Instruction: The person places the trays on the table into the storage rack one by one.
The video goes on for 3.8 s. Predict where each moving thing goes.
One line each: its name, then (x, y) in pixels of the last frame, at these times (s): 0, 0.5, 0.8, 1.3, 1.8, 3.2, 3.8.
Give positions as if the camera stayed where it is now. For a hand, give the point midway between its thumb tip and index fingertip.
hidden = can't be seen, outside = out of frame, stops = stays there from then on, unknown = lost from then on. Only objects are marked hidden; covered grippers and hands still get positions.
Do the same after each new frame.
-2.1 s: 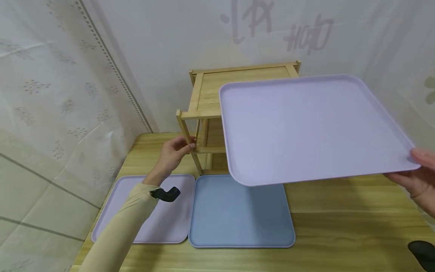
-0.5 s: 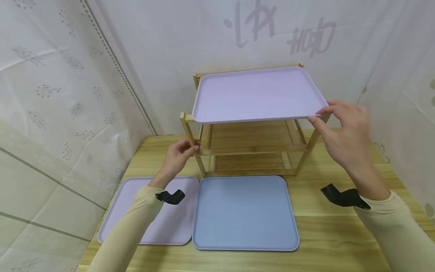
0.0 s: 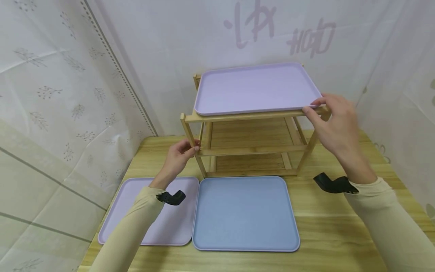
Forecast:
right hand: (305, 107) (305, 107) (311, 106) (319, 136) (296, 194) (289, 225) (285, 222)

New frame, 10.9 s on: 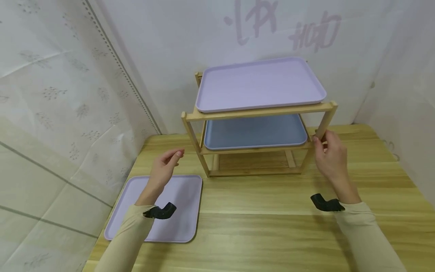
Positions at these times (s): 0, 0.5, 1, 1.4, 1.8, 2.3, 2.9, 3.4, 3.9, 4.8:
lavender plastic tray: (157, 208) (157, 208) (159, 208) (158, 208) (160, 207) (161, 208) (161, 207) (169, 208) (178, 209) (217, 209)
left hand: (175, 152) (118, 198) (106, 220) (103, 224) (104, 224) (104, 224) (104, 219) unknown
right hand: (313, 136) (313, 136) (312, 137) (312, 137) (311, 137) (311, 138) (309, 143) stops

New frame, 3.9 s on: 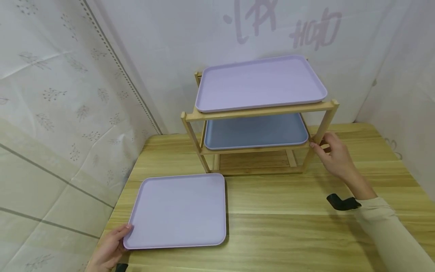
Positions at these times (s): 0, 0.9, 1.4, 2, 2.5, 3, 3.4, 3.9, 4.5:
lavender plastic tray: (179, 210) (218, 210) (242, 216) (253, 206) (255, 191) (256, 180) (257, 175) stops
left hand: (127, 227) (167, 226) (188, 224) (202, 216) (207, 204) (210, 194) (210, 189) (211, 189) (220, 205)

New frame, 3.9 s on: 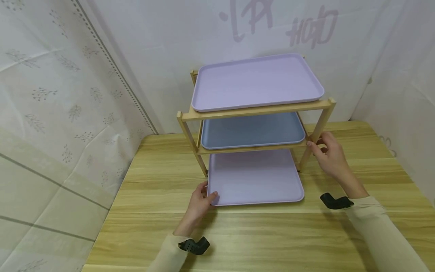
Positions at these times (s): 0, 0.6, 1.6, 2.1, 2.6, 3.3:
lavender plastic tray: (254, 174) (254, 173) (254, 164) (253, 155) (251, 150) hidden
left hand: (208, 189) (217, 205) (217, 196) (217, 186) (216, 177) unknown

